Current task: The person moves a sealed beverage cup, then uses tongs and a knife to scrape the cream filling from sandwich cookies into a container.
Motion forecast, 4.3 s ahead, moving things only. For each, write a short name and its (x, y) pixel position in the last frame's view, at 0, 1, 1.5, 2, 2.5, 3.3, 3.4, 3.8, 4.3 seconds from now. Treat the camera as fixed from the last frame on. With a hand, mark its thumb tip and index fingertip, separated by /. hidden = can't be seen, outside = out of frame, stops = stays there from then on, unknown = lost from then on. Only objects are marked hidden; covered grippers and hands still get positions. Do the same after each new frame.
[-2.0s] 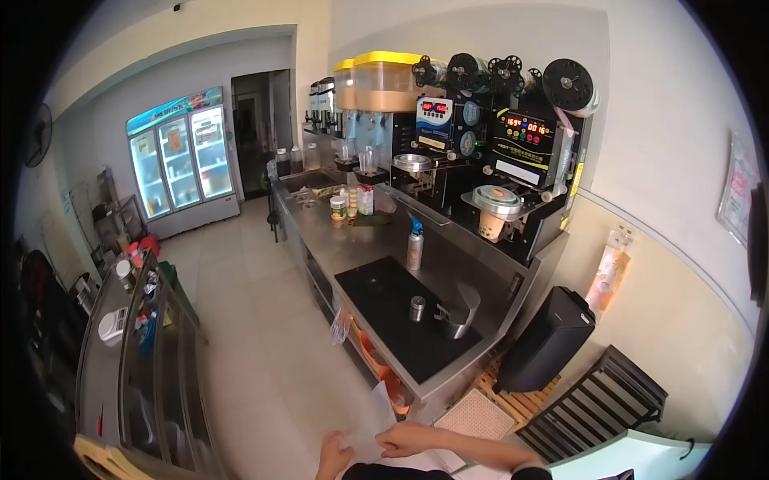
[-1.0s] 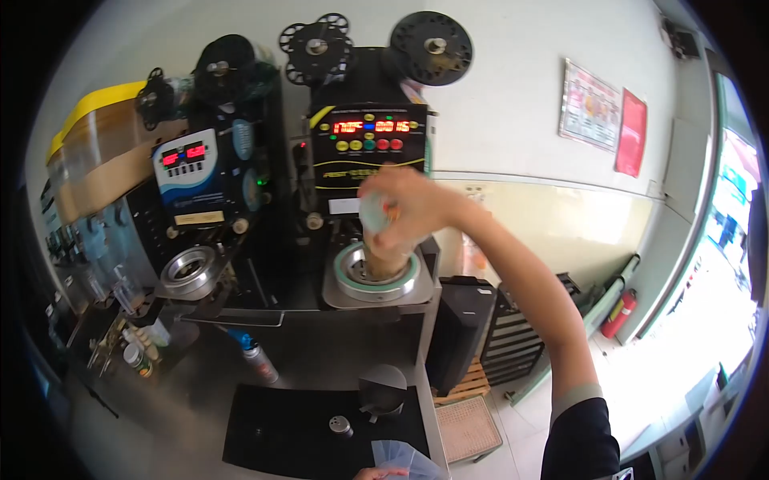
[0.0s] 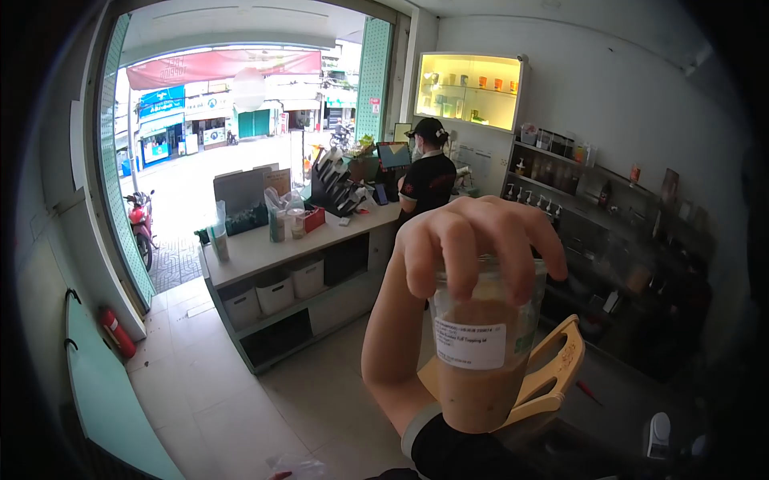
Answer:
sealed milk tea cup: (483, 348) (274, 298) (296, 244) (290, 206) hidden hidden hidden hidden hidden
clear plastic carrier bag: (294, 468) (267, 286) (292, 236) (290, 197) hidden hidden hidden hidden hidden
left hand: (293, 479)/(292, 467) (260, 302)/(274, 283) (279, 233)/(287, 224) (281, 201)/(278, 194) (322, 199)/(326, 201) (487, 218)/(490, 219) (502, 218)/(504, 219) (564, 229)/(566, 230) (601, 237)/(603, 238)
right hand: (529, 303)/(503, 329) (282, 305)/(283, 285) (304, 237)/(308, 234) (329, 235)/(331, 234) (359, 233)/(360, 234) (515, 196)/(516, 194) (526, 185)/(526, 183) (572, 184)/(573, 183) (628, 207)/(623, 206)

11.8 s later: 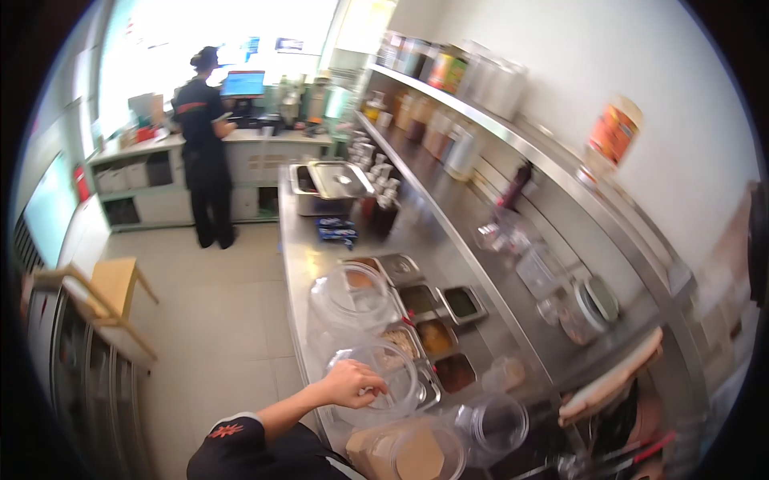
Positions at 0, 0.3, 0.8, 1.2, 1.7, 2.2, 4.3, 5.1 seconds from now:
red-handled knife: hidden hidden hidden outside outside outside hidden (356, 204)
metal tongs: hidden hidden hidden outside outside outside hidden (365, 211)
clear plastic container with spoon: (540, 270) (540, 270) (540, 270) (540, 270) (544, 271) (528, 266) (319, 255) (319, 255)
left hand: (372, 394)/(381, 394) (373, 393)/(384, 395) (376, 393)/(387, 394) (408, 365)/(421, 365) (531, 285)/(546, 273) (523, 244)/(528, 243) unknown
right hand: (653, 477)/outside (659, 449)/(668, 456) (644, 469)/(658, 467) outside outside unknown

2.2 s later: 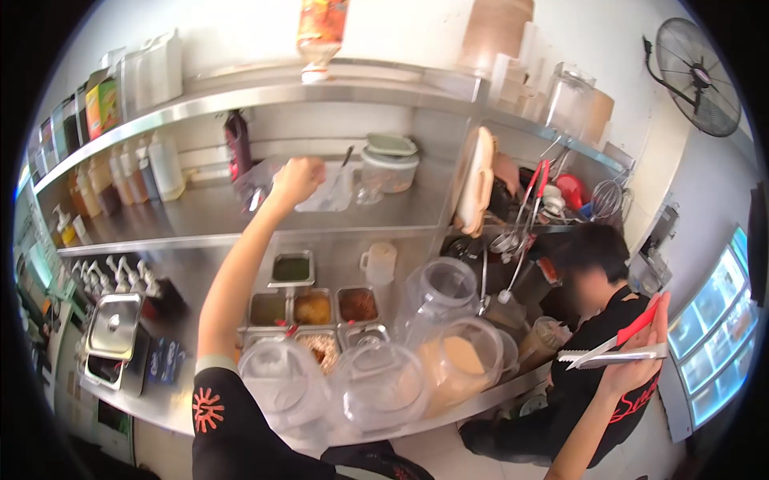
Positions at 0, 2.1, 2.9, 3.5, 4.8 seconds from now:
red-handled knife: (619, 337) hidden (158, 317) (141, 347) (76, 386)
metal tongs: (613, 355) hidden (173, 325) (152, 351) (89, 386)
clear plastic container with spoon: (324, 187) (193, 395) stops
pale green lid: (392, 144) hidden (383, 141) (369, 119) (154, 395)

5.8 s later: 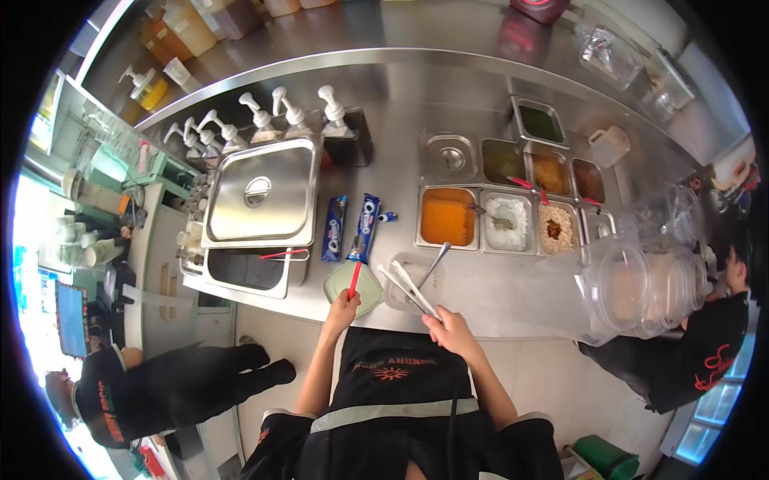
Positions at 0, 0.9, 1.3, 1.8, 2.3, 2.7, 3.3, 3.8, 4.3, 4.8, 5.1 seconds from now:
red-handled knife: (356, 276) (340, 292) stops
metal tongs: (408, 289) (371, 292) (381, 299) (372, 305) (369, 301) (367, 298) (364, 294) (364, 294) (364, 294) (362, 281) (358, 274)
blue Oreo pack: (367, 227) (367, 214) (355, 242) (343, 287) (339, 273) (344, 237) (354, 228) (372, 230) (375, 233) stops
left hand: (357, 297)/(356, 297) (371, 233)/(357, 210) (352, 245)/(360, 241) (336, 285)/(352, 287) (323, 259)/(346, 263) (325, 219)/(351, 225) (337, 216)/(351, 213) (352, 225)/(353, 226) (344, 246)/(343, 242) (335, 294)/(332, 292) (348, 285)/(338, 283)
right hand: (424, 319)/(429, 325) (384, 307)/(395, 312) (393, 318)/(402, 318) (378, 315)/(389, 318) (350, 310)/(355, 316) (372, 333)/(382, 342) (405, 282)/(408, 290) (413, 210)/(423, 221) (425, 221)/(435, 227) (359, 301)/(368, 285) (360, 295)/(371, 282)

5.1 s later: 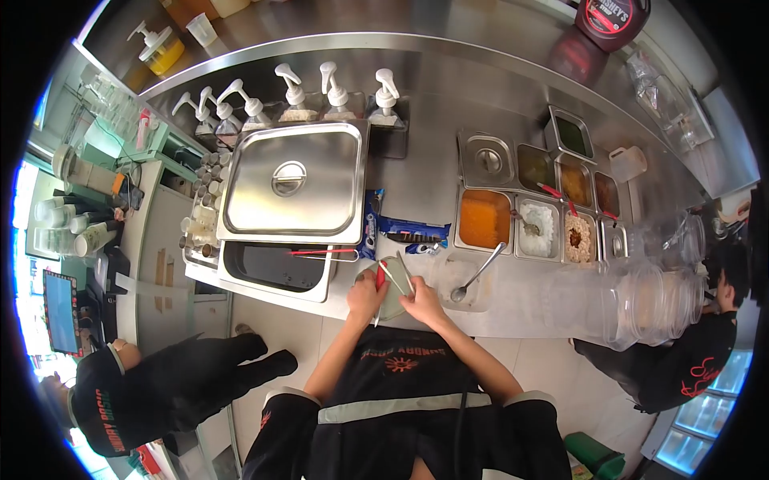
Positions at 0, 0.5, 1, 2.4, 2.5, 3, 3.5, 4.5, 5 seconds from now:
red-handled knife: (380, 288) (380, 288) (372, 289) (400, 291) (404, 291) (408, 293) (398, 288) (400, 295) (436, 311)
metal tongs: (398, 275) (386, 276) (357, 302) (405, 268) (412, 271) (379, 272) (377, 253) (382, 235) (380, 286)
dark sandwich cookie: hidden hidden hidden hidden hidden hidden hidden (399, 226) (396, 276)
left hand: (383, 284)/(371, 282) (390, 284)/(391, 285) (359, 304)/(365, 305) (388, 285)/(390, 282) (394, 273)/(395, 270) (383, 277)/(393, 281) (385, 268)/(373, 261) (382, 250)/(373, 248) (372, 301)/(369, 294)
right hand: (400, 297)/(410, 283) (390, 297)/(398, 284) (383, 292)/(377, 289) (409, 288)/(407, 288) (415, 289)/(412, 289) (395, 300)/(395, 302) (412, 302)/(411, 294) (411, 305)/(414, 297) (437, 322)/(439, 315)

